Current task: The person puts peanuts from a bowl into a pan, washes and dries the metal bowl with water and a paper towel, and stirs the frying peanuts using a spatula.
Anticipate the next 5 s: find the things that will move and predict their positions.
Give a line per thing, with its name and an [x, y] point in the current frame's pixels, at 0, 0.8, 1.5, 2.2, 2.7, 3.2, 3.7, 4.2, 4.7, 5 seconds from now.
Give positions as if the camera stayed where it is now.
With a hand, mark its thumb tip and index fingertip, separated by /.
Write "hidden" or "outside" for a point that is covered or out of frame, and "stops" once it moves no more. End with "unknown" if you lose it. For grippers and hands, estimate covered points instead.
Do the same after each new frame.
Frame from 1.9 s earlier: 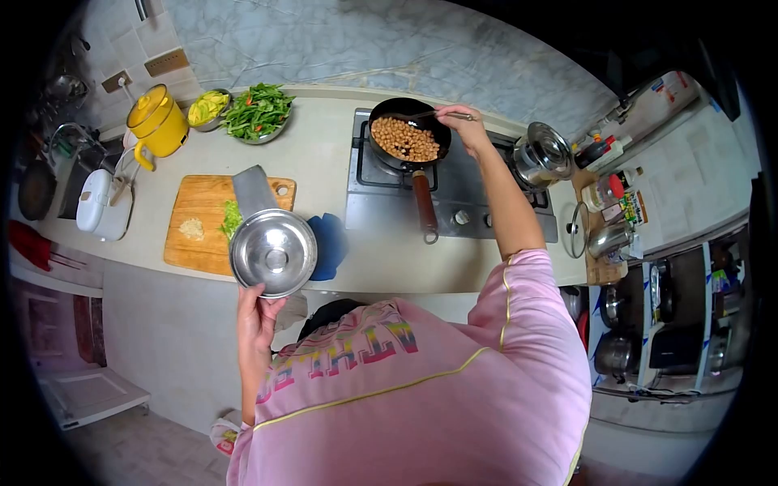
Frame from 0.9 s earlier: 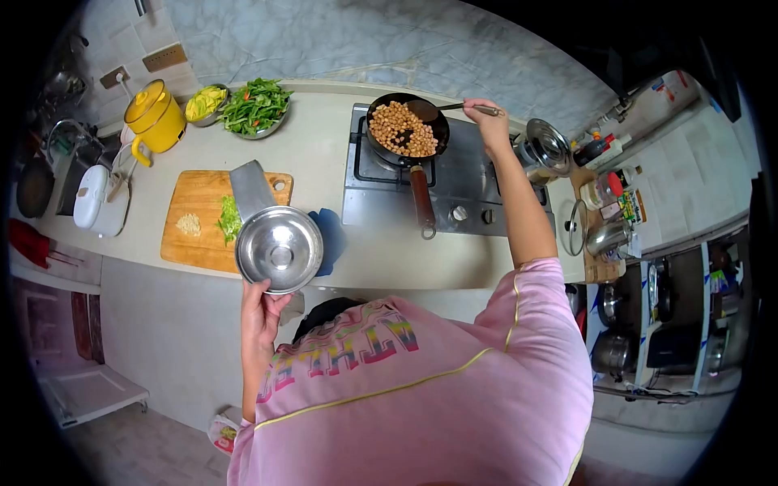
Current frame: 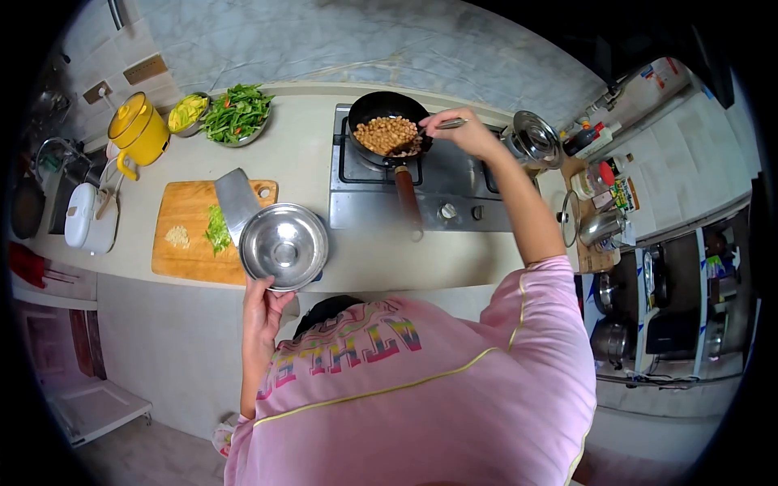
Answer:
metal-handled spatula: [421, 134] [417, 117] [424, 121] [421, 122] [413, 126] [418, 101] [443, 127] [434, 108] [422, 113] [435, 132]
left hand: [269, 277]/[264, 257] [259, 287]/[253, 267] [269, 278]/[263, 259] [265, 284]/[259, 265] [269, 281]/[265, 262] [263, 290]/[256, 271] [271, 283]/[266, 264] [263, 286]/[256, 267] [261, 286]/[256, 266] [268, 281]/[263, 263]
right hand: [435, 134]/[431, 132] [434, 123]/[431, 120] [437, 120]/[435, 118] [438, 128]/[432, 124] [426, 121]/[424, 118] [432, 96]/[432, 94] [464, 123]/[461, 122] [449, 104]/[449, 102] [430, 118]/[426, 116] [452, 129]/[447, 127]

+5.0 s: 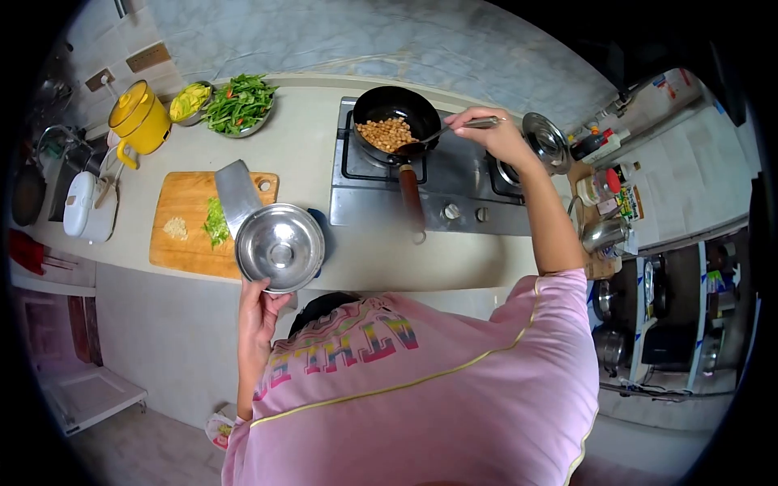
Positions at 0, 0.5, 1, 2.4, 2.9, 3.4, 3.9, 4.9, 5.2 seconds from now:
steel bowl: [280, 248] [278, 251] [276, 257] [271, 254] [249, 268] [217, 304] [210, 313] stops
metal-handled spatula: [442, 131] [450, 102] [429, 119] [418, 144] stops
left hand: [265, 279]/[261, 259] [264, 283]/[258, 262] [264, 290]/[257, 269] [257, 284]/[256, 268] [241, 297]/[237, 277] [212, 326]/[215, 310] [207, 333]/[207, 318] stops
right hand: [461, 130]/[455, 127] [467, 102]/[466, 100] [449, 123]/[446, 121] [441, 180]/[442, 167] [447, 210]/[459, 211] [453, 200]/[463, 203] [454, 198]/[457, 215] stops

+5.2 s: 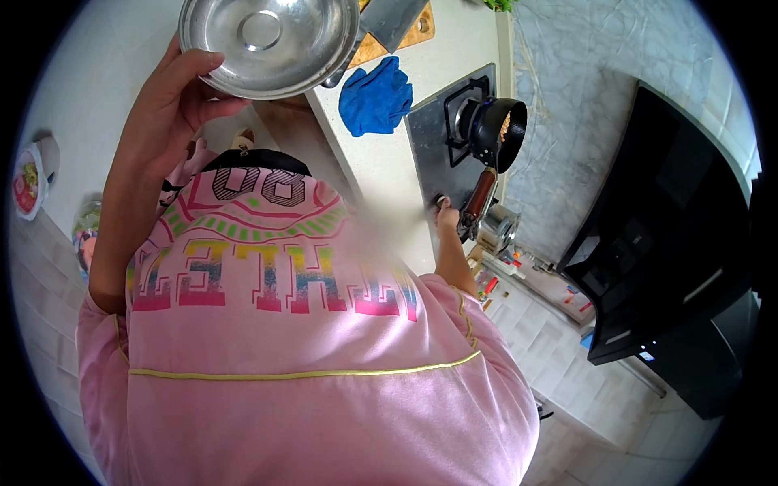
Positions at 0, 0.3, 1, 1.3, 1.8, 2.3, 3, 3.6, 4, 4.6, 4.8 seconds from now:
left hand: [216, 53]/[229, 28] [200, 55]/[212, 27] unknown
right hand: [446, 194]/[436, 209] [453, 201]/[438, 218] outside unknown

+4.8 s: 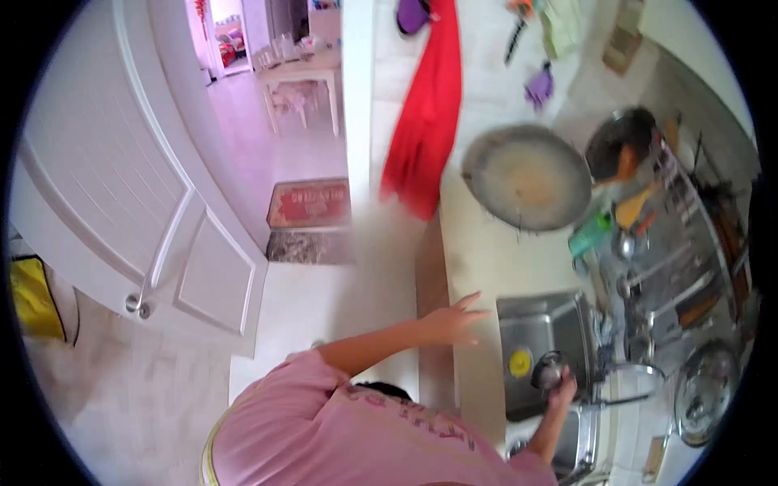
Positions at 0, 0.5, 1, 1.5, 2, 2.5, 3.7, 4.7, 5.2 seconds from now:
steel bowl: [551, 373] [431, 262] [317, 150] [313, 99] [302, 96] [262, 50] [292, 48] stops
white paper towel roll: hidden hidden hidden [313, 40] [313, 40] [313, 40] [313, 40] [308, 28] [294, 30]
left hand: [470, 342]/[486, 310] [295, 226]/[302, 212] [279, 138]/[281, 133] [271, 89]/[273, 87] [256, 71]/[258, 70] [226, 73]/[225, 73] [258, 43]/[260, 43] [308, 28]/[310, 32] [294, 27]/[296, 27]
right hand: [566, 371]/[566, 367] [418, 279]/[426, 278] [310, 157]/[315, 157] [311, 98]/[315, 100] [299, 93]/[303, 93] [261, 53]/[263, 53] [287, 46]/[291, 46] [303, 27]/[306, 31] [288, 30]/[294, 32]

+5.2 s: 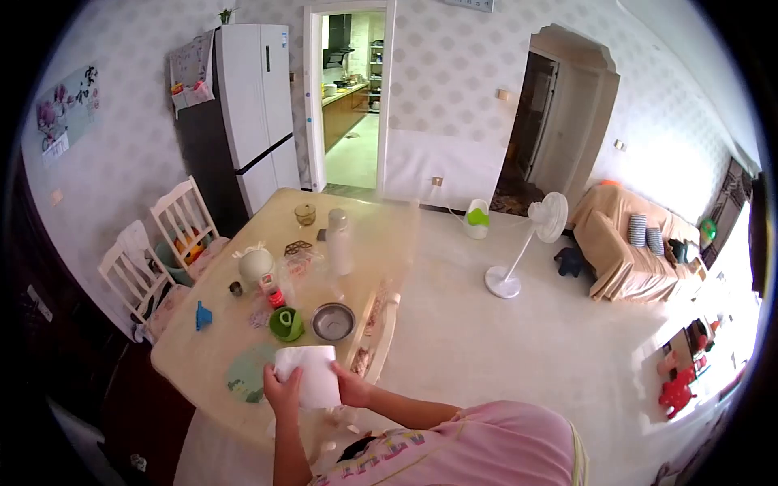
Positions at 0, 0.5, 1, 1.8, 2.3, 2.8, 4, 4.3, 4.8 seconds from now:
steel bowl: [333, 322] [333, 322] [333, 322] [333, 322] [333, 322] [333, 320] [427, 340] [497, 294] [508, 249]
white paper towel roll: [306, 372] [279, 382] [271, 367] [252, 355] [245, 356] stops
white paper towel sheet: hidden hidden [290, 400] [228, 448] [262, 408] hidden [429, 337] [484, 303] hidden
left hand: [298, 369]/[287, 364] [233, 377]/[233, 355] [231, 386]/[247, 368] [213, 446]/[219, 441] [234, 397]/[259, 385] [264, 389]/[277, 384] [392, 341]/[401, 336] [484, 303]/[473, 292] [487, 241]/[492, 250]
right hand: [331, 360]/[309, 368] [328, 360]/[288, 365] [297, 359]/[289, 361] [247, 361]/[251, 338] [281, 409]/[253, 395] [330, 344]/[332, 343] [457, 366]/[439, 353] [488, 315]/[479, 307] [510, 273]/[505, 270]

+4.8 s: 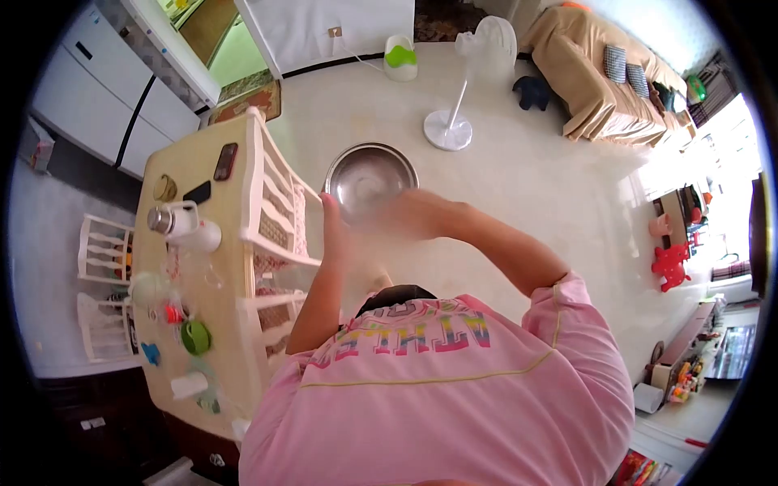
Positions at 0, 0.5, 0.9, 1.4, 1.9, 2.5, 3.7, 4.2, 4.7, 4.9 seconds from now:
steel bowl: [371, 185] [339, 68] [319, 14] [272, 14] [232, 16] [197, 23] [193, 7] outside outside outside
white paper towel sheet: hidden hidden hidden hidden [233, 16] hidden [186, 9] [199, 3] outside outside
left hand: [319, 190]/[348, 183] [297, 68]/[312, 67] [295, 16]/[298, 16] [253, 20]/[261, 22] [219, 19]/[230, 20] [187, 28]/[189, 32] [182, 12]/[188, 12] [194, 0]/outside outside outside
right hand: [389, 223]/[382, 215] [363, 86]/[356, 79] [326, 41]/[319, 38] [278, 21]/[270, 24] [236, 15]/[234, 15] [210, 28]/[207, 29] [188, 8]/[188, 9] [201, 2]/[200, 3] outside outside

